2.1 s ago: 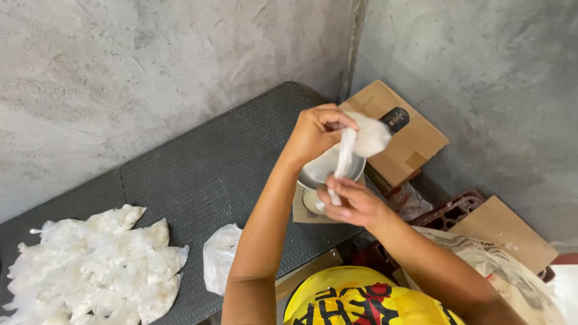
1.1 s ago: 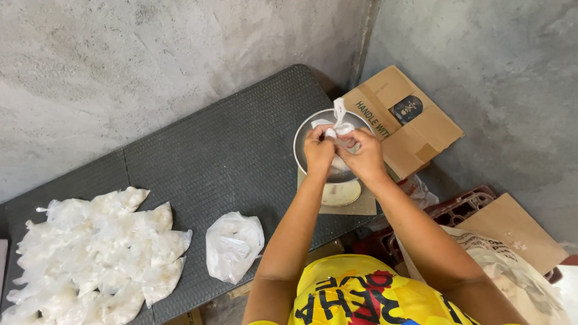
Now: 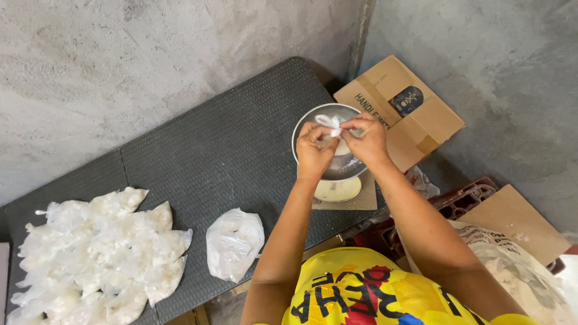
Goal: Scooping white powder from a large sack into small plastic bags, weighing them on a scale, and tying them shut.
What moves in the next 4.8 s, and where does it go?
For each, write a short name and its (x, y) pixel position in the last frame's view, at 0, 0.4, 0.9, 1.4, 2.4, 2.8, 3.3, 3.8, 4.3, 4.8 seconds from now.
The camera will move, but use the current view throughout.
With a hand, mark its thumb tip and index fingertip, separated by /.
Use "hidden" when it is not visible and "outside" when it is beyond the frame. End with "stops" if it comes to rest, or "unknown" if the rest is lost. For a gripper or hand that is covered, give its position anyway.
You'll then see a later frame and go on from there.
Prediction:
small filled bag of white powder: (339, 143) (336, 142) (341, 144) (323, 155) outside (132, 291) (123, 245) (116, 208) (104, 216) (90, 241)
white plastic bag holding spare bags: (234, 244) (234, 244) (234, 244) (234, 244) (234, 244) (234, 244) (234, 244) (234, 244) (234, 244) (234, 262)
left hand: (337, 137)/(334, 131) (332, 136)/(330, 130) (334, 137)/(329, 136) (320, 150)/(317, 146) (160, 293)/(151, 296) (151, 270)/(145, 271) (136, 233)/(133, 235) (131, 208)/(129, 208) (132, 225)/(127, 217) (213, 254)/(211, 250)
right hand: (343, 133)/(342, 126) (340, 138)/(342, 131) (341, 130)/(342, 128) (335, 148)/(330, 138) (174, 270)/(170, 263) (165, 252)/(162, 246) (152, 222)/(149, 220) (146, 203)/(143, 198) (151, 214)/(140, 208) (220, 238)/(216, 237)

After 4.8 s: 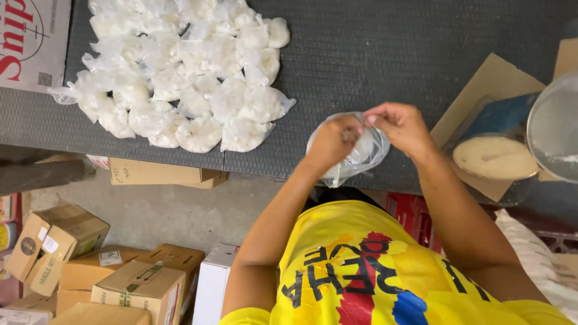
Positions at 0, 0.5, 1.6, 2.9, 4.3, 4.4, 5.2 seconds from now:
white plastic bag holding spare bags: (354, 151) (345, 135) (333, 135) (334, 125) (328, 128) stops
thin translucent plastic bag: hidden hidden hidden (349, 127) (238, 225) (239, 243) (270, 207)
left hand: (357, 133)/(359, 128) (329, 166)/(317, 159) (318, 155)/(318, 141) (347, 159)/(329, 116) (205, 225)/(207, 224) (199, 231)/(203, 228) (237, 214)/(237, 208)
right hand: (370, 120)/(364, 116) (368, 138)/(361, 119) (342, 138)/(343, 136) (361, 120)/(364, 115) (250, 188)/(256, 175) (228, 224)/(218, 196) (304, 186)/(297, 176)

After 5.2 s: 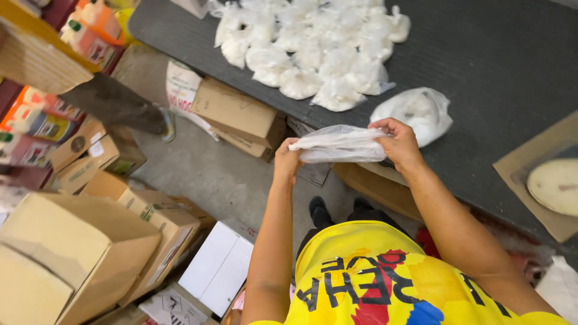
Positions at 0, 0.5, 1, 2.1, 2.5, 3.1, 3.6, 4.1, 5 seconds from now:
thin translucent plastic bag: (340, 144) (416, 171) (513, 214) outside outside outside outside stops
left hand: (303, 146)/(304, 143) (382, 171)/(396, 166) (511, 199)/(522, 175) outside outside outside outside outside outside
right hand: (374, 140)/(371, 129) (469, 170)/(471, 170) outside outside outside outside outside outside outside

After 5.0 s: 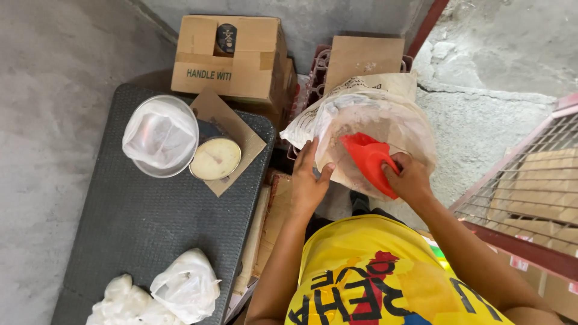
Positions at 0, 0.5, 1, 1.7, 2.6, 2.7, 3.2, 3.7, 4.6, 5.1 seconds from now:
red plastic scoop: (370, 160) (374, 154) (358, 133) (380, 161) (152, 149) (144, 147) (120, 144) (173, 128) (377, 163) (351, 166)
left hand: (333, 165)/(314, 138) (336, 168)/(321, 138) (334, 170)/(319, 140) (311, 160)/(295, 142) (147, 173)/(128, 165) (149, 173)/(131, 166) (146, 176)/(119, 170) (149, 164)/(114, 155) (313, 153)/(295, 133) (324, 162)/(318, 161)
right hand: (383, 165)/(389, 162) (383, 169)/(389, 161) (366, 149)/(372, 141) (411, 179)/(415, 170) (157, 157)/(149, 142) (147, 154)/(141, 142) (126, 153)/(120, 151) (179, 136)/(180, 130) (393, 173)/(395, 172) (359, 168)/(364, 160)

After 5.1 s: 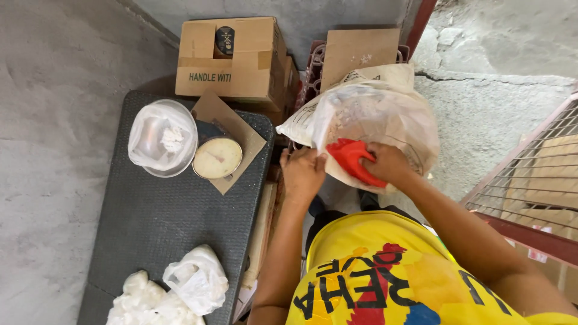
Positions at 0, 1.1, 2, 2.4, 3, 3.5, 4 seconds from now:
red plastic scoop: (354, 161) (371, 137) (356, 156) (321, 165) (134, 162) (115, 156) (177, 142)
left hand: (324, 157)/(318, 157) (319, 151)/(313, 150) (306, 152)/(301, 159) (245, 155)/(242, 155) (130, 184)/(113, 178) (127, 176)/(122, 168) (136, 172)/(114, 161)
right hand: (361, 162)/(367, 154) (381, 153)/(387, 147) (377, 171)/(382, 163) (353, 175)/(354, 165) (155, 161)/(147, 152) (136, 158)/(127, 154) (190, 143)/(192, 140)

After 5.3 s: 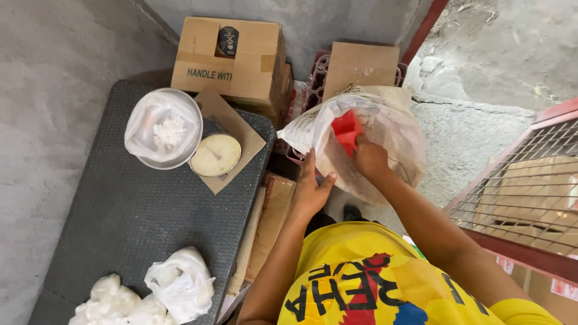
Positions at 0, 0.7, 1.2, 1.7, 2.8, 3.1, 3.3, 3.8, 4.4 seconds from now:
red plastic scoop: (348, 132) (374, 164) (362, 146) (366, 149) (349, 145) (369, 162) (381, 174) (317, 178) (134, 134)
left hand: (335, 175)/(310, 148) (335, 170)/(319, 145) (341, 172)/(322, 145) (339, 176)/(322, 149) (346, 181)/(321, 152) (341, 180)/(318, 154) (327, 173)/(309, 152) (252, 160)/(232, 145) (142, 163)/(129, 154)
right hand: (353, 150)/(360, 142) (380, 180)/(389, 173) (370, 164)/(379, 158) (373, 167)/(381, 162) (358, 157)/(362, 151) (383, 176)/(390, 170) (397, 193)/(404, 186) (341, 189)/(345, 181) (152, 143)/(149, 140)

